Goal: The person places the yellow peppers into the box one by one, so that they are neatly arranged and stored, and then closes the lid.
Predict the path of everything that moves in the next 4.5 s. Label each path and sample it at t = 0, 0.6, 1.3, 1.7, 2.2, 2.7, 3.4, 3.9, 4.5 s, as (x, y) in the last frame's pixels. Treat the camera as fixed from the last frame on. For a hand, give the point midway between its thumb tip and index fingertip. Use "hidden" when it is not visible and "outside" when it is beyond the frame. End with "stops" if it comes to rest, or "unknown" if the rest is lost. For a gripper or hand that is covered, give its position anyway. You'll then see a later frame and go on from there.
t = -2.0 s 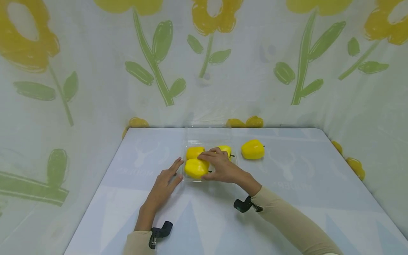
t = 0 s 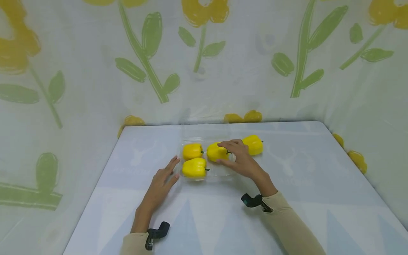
right hand: (216, 154) (234, 146) (246, 144) (250, 142) (251, 143) (252, 143) (256, 143) stops

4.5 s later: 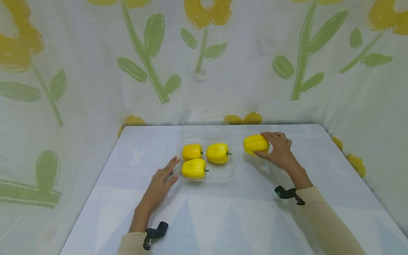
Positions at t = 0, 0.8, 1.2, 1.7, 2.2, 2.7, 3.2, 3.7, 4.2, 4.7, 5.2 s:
yellow bell pepper: (256, 145) (256, 146) (255, 146) (253, 147) (252, 148) (249, 149) (246, 150) (243, 152) (241, 153) (237, 154) (232, 157)
right hand: (257, 144) (257, 144) (256, 145) (254, 147) (253, 148) (250, 149) (247, 151) (244, 152) (242, 154) (238, 154) (232, 157)

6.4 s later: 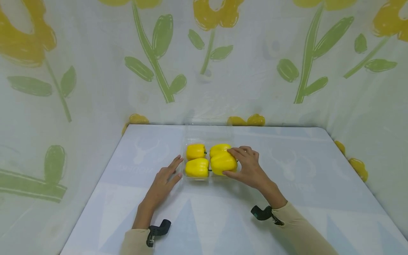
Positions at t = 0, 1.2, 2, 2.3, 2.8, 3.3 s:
right hand: (224, 163) (225, 164) (224, 168) (225, 167) (241, 149) (237, 144)

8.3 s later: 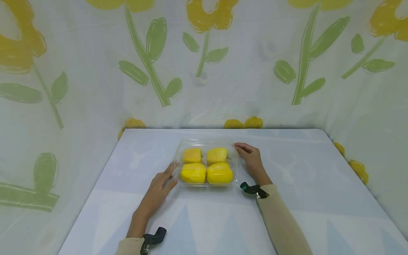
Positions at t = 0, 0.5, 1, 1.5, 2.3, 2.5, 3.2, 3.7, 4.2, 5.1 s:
right hand: (234, 146) (235, 145) (233, 147) (233, 147) (237, 157) (238, 160) (238, 175) (236, 183) (236, 184) (237, 174)

